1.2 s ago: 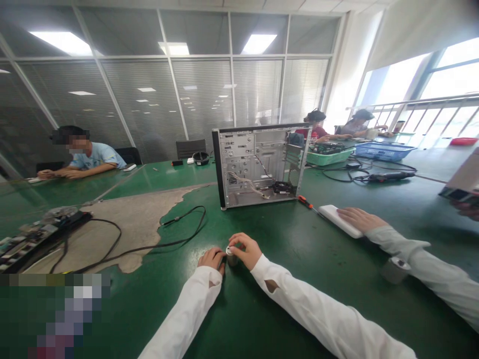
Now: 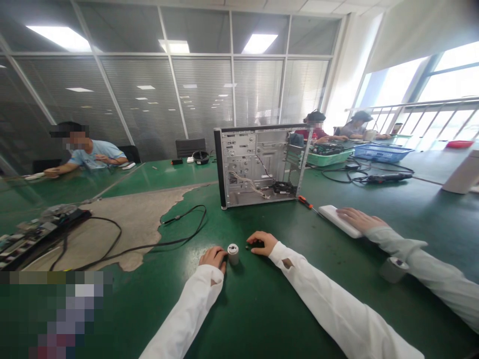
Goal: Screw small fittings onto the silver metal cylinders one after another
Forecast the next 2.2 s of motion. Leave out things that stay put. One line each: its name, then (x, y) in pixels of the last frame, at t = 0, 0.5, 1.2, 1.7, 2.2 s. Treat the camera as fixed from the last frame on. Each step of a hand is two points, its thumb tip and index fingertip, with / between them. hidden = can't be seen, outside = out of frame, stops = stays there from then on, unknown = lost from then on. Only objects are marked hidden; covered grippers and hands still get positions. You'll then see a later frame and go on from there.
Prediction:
silver metal cylinder: (234, 253) (234, 253) (230, 257) (318, 281) hidden
right hand: (254, 252)/(249, 242) (252, 251)/(248, 243) (230, 269)/(225, 248) (318, 292)/(317, 265) unknown

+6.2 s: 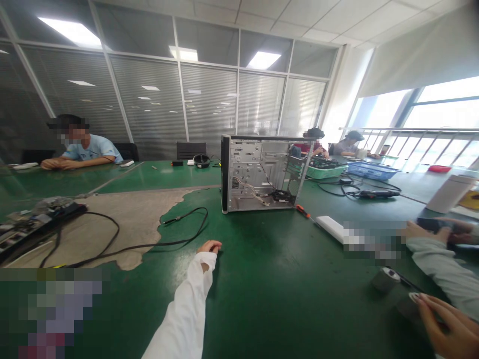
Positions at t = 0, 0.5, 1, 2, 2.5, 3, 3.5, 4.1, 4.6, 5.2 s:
silver metal cylinder: (386, 280) (386, 280) (328, 268) (230, 246) (229, 250) (230, 249) (230, 249) (231, 248) (233, 248) (243, 242)
left hand: (216, 248)/(220, 245) (216, 248)/(221, 246) (216, 248)/(221, 246) (215, 254)/(221, 248) (229, 260)/(225, 247) (230, 260)/(227, 248) (230, 261)/(227, 248) (229, 260)/(227, 248) (227, 260)/(227, 249) (225, 259)/(229, 253)

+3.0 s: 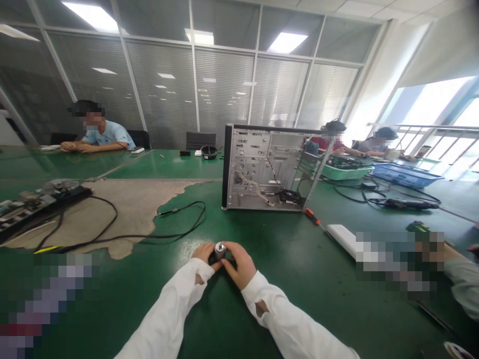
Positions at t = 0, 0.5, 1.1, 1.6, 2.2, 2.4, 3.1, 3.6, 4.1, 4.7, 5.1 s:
silver metal cylinder: (220, 252) (220, 252) (222, 251) (223, 252) (235, 247) (237, 249) (223, 263) (224, 252) (226, 250) (222, 252) (222, 251)
right hand: (227, 262)/(222, 246) (225, 261)/(220, 246) (224, 259)/(221, 243) (227, 248)/(231, 242) (239, 239)/(230, 247) (240, 240)/(229, 243) (227, 256)/(225, 246) (230, 249)/(233, 240) (228, 254)/(231, 238) (231, 262)/(224, 245) (232, 261)/(223, 250)

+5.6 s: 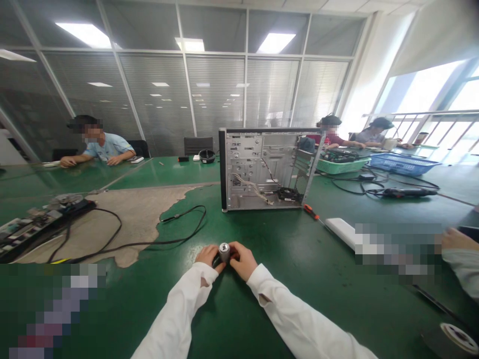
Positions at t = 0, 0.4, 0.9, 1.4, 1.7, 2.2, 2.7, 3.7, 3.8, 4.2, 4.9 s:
right hand: (234, 261)/(225, 250) (234, 262)/(225, 252) (234, 263)/(226, 253) (234, 264)/(225, 252) (234, 264)/(225, 252) (235, 261)/(228, 240) (233, 262)/(222, 250) (240, 255)/(231, 246) (239, 256)/(231, 249) (247, 250)/(241, 244) (255, 237)/(254, 234)

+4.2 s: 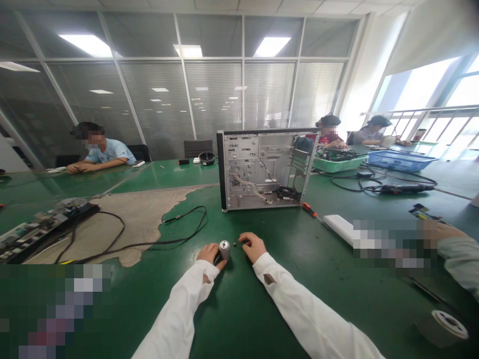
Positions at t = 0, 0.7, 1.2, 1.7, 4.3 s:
silver metal cylinder: (225, 250) (224, 250) (224, 250) (225, 250) (417, 306)
right hand: (246, 247)/(240, 242) (253, 235)/(252, 232) (252, 235)/(252, 232) (229, 261)/(226, 240) unknown

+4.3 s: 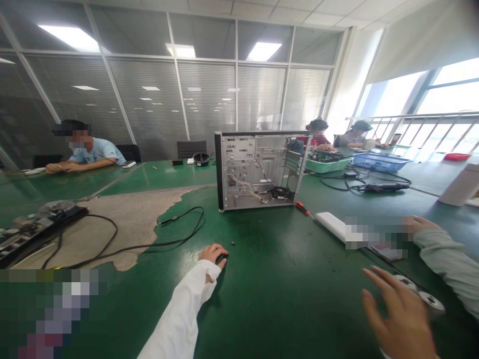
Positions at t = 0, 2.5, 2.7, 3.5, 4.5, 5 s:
silver metal cylinder: (404, 286) (404, 286) (404, 286) (404, 286) (311, 249) (226, 250)
left hand: (224, 261)/(226, 255) (224, 262)/(227, 255) (224, 261)/(227, 255) (224, 261)/(227, 255) (224, 261)/(227, 254) (209, 261)/(214, 244)

